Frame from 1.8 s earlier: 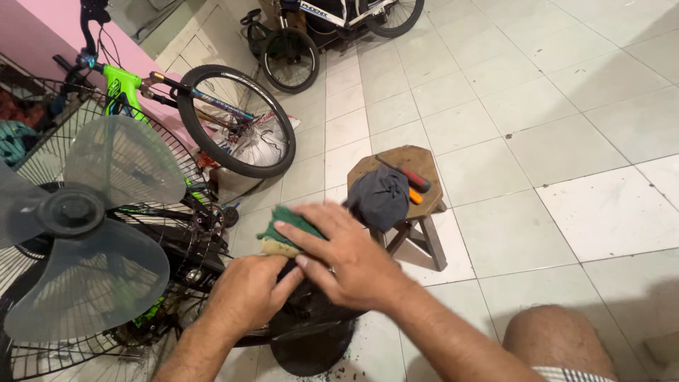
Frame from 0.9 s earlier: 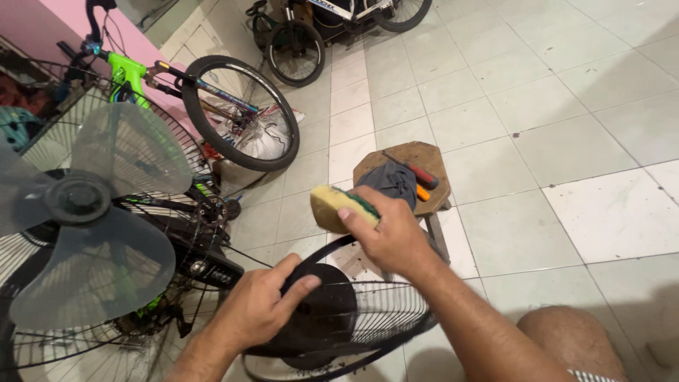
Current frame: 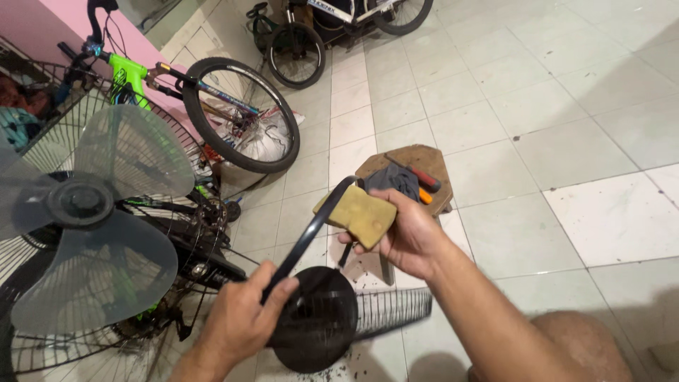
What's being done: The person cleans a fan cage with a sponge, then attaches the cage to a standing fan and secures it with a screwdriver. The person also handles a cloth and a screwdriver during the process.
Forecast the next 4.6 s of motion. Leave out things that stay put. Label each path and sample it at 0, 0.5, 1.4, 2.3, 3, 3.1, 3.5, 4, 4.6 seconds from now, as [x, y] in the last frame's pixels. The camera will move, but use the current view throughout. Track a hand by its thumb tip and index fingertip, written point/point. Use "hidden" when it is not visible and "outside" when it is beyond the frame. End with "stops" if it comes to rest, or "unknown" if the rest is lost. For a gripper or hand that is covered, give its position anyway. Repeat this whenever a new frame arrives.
yellow and green sponge: [359, 215] [349, 217] [379, 192] [412, 178] [342, 241] [347, 231] [368, 213] [359, 219] [352, 228]
black plastic fan cage rim ring: [310, 233] [323, 236] [342, 240] [353, 256] [328, 261] [327, 261] [335, 265] [332, 261] [332, 261]
left hand: [291, 280]/[276, 289] [308, 288]/[305, 285] [312, 320]/[300, 278] [316, 333]/[305, 298] [329, 274]/[322, 279] [329, 278]/[322, 283] [332, 297]/[326, 297] [337, 280]/[329, 289] [338, 282]/[331, 291]
right hand: [377, 190]/[344, 203] [353, 199]/[339, 192] [380, 170]/[362, 175] [420, 158]/[405, 164] [339, 225]/[335, 225] [345, 209]/[342, 219] [366, 193]/[357, 200] [362, 192]/[351, 200] [348, 207]/[346, 215]

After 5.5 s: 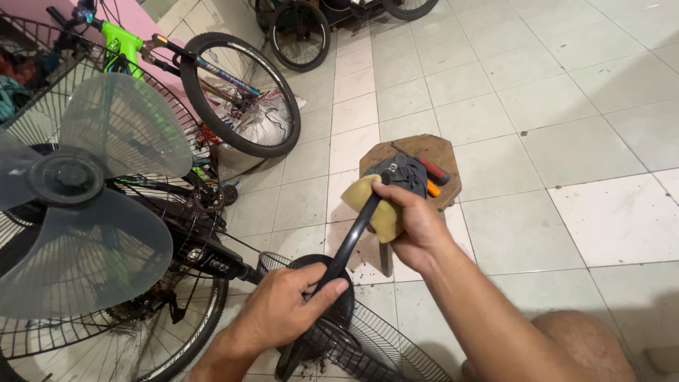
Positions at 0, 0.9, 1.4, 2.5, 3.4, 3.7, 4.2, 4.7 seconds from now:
yellow and green sponge: [375, 207] [350, 219] [352, 231] [370, 213] [376, 198] [377, 187] [387, 179] [417, 164]
black plastic fan cage rim ring: [339, 263] [330, 259] [328, 283] [331, 271] [332, 281] [346, 279] [319, 255] [289, 251]
left hand: [342, 285]/[325, 292] [334, 264]/[323, 277] [333, 259]/[324, 272] [343, 266]/[329, 274] [298, 253]/[291, 264] [288, 243]/[287, 252] [271, 247]/[262, 257] [262, 246]/[260, 255]
right hand: [381, 183]/[373, 187] [354, 198]/[353, 204] [351, 193]/[339, 209] [378, 188]/[366, 192] [394, 171]/[381, 172] [396, 168]/[389, 164] [388, 184]/[387, 182] [413, 168]/[436, 164]

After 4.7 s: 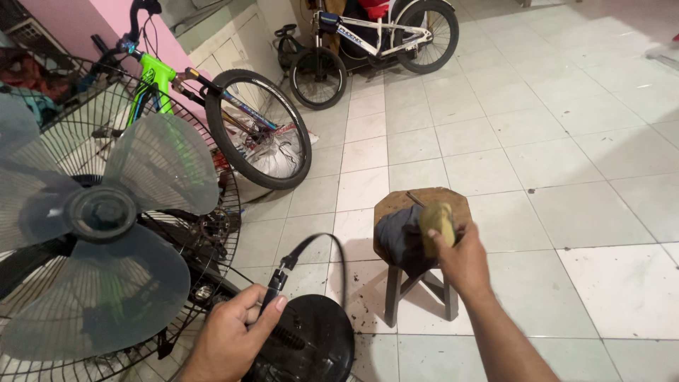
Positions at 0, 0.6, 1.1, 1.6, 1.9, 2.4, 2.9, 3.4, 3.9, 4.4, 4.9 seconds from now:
yellow and green sponge: [436, 227] [421, 218] [405, 239] stops
black plastic fan cage rim ring: [308, 308] [305, 315] [278, 335] [230, 326] [78, 327] [32, 255] [59, 236] [14, 224] [34, 222] [10, 221] [32, 284]
black wire front fan cage: outside outside outside outside [295, 373] [268, 355] [229, 311] [148, 286] [55, 290] [117, 274] [278, 331]
left hand: [282, 301]/[277, 309] [278, 314]/[277, 317] [264, 313]/[261, 315] [182, 293]/[186, 277] [13, 242]/[11, 209] outside outside outside outside outside outside
right hand: [433, 230]/[454, 228] [418, 230]/[433, 218] outside/[282, 378] [303, 346]/[306, 315] [332, 301]/[334, 297] [329, 248]/[323, 246] [222, 118]/[260, 145] [106, 54]/[179, 97] outside outside/[71, 8] [284, 140]/[303, 156]

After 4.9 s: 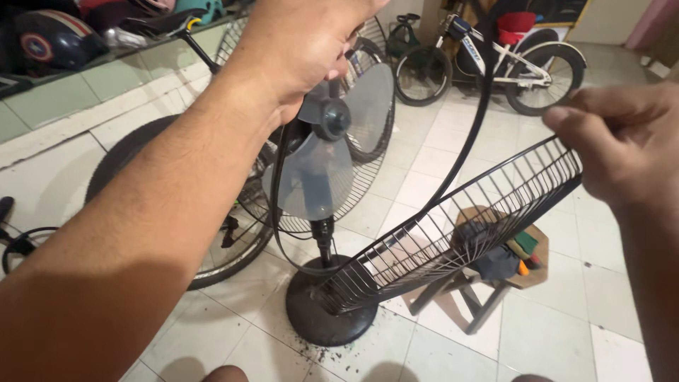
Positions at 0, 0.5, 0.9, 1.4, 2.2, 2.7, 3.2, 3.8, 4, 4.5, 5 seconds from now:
black plastic fan cage rim ring: [382, 133] [456, 158] [432, 165] [453, 154] [464, 180] [465, 207] [451, 211] [452, 217] [447, 213] [421, 225] [455, 219]
black wire front fan cage: [462, 236] [546, 277] [525, 253] [501, 250] [492, 237] [457, 235] [442, 242] [444, 245] [438, 245] [412, 271] [458, 248]
left hand: outside/[363, 29] [448, 71]/[457, 53] [460, 92]/[469, 61] [487, 72]/[501, 34] [436, 125]/[441, 89] [454, 202]/[461, 171] [425, 201]/[448, 171] [434, 212]/[460, 183] [437, 206]/[462, 176] [414, 201]/[427, 174] [396, 199]/[398, 184]
right hand: [558, 111]/[555, 127] [646, 145]/[659, 159] [652, 159]/[677, 169] [643, 158]/[649, 178] [638, 131]/[627, 147] [541, 141]/[545, 178] [530, 150]/[534, 187] [532, 148]/[535, 185] [547, 144]/[547, 143] [518, 162]/[510, 192] [527, 197]/[545, 219]

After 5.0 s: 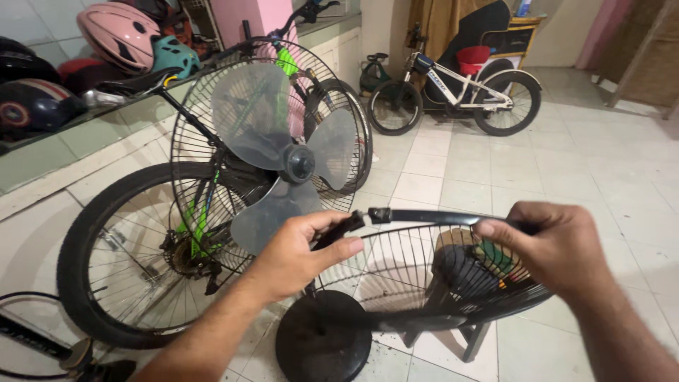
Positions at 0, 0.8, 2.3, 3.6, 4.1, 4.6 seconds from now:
black plastic fan cage rim ring: [419, 260] [459, 264] [471, 281] [445, 257] [446, 263] [438, 279]
black wire front fan cage: [424, 289] [448, 270] [466, 275] [444, 262] [442, 266] [430, 282]
left hand: [358, 246]/[361, 230] [384, 267]/[393, 277] [383, 258]/[378, 241] [358, 246]/[360, 232] [355, 251]/[348, 241] [361, 211]/[361, 201]
right hand: [484, 232]/[504, 251] [421, 306]/[459, 309] [556, 332]/[555, 314] [540, 301]/[526, 296] [543, 299]/[538, 290] [534, 299]/[524, 290]

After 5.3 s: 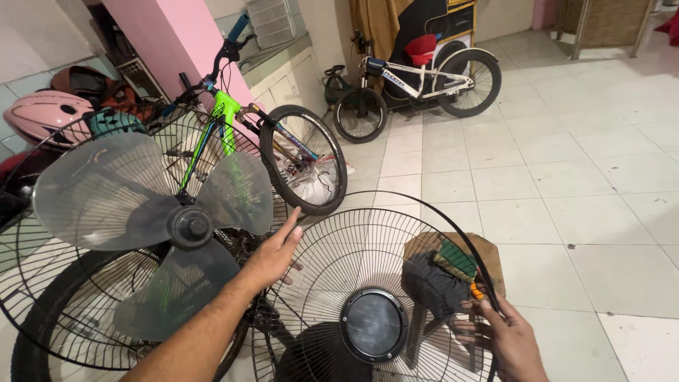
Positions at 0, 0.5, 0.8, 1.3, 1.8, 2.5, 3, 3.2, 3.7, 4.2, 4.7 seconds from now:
black plastic fan cage rim ring: [382, 297] [377, 317] [378, 317] [378, 321] [379, 327] [396, 322] [389, 304] [388, 304] [381, 300] [378, 248] [405, 253]
black wire front fan cage: [375, 324] [375, 330] [376, 328] [375, 332] [377, 323] [395, 291] [384, 315] [383, 318] [377, 293] [378, 254] [401, 248]
left hand: [300, 233]/[294, 209] [291, 254]/[295, 245] [291, 260]/[294, 243] [289, 271]/[296, 253] [286, 270]/[294, 261] [303, 254]/[309, 240] [304, 223]/[313, 235] [305, 235]/[313, 248] [286, 240]/[298, 250] [275, 238]/[289, 243] [300, 244]/[310, 249]
right hand: [485, 301]/[475, 292] [482, 302]/[485, 286] [484, 304]/[483, 289] [486, 304]/[481, 292] [495, 301]/[478, 301] [523, 302]/[506, 296] [510, 296]/[490, 297] [506, 296]/[487, 296] [495, 302]/[481, 293] [511, 303]/[470, 283] [509, 309]/[502, 280]

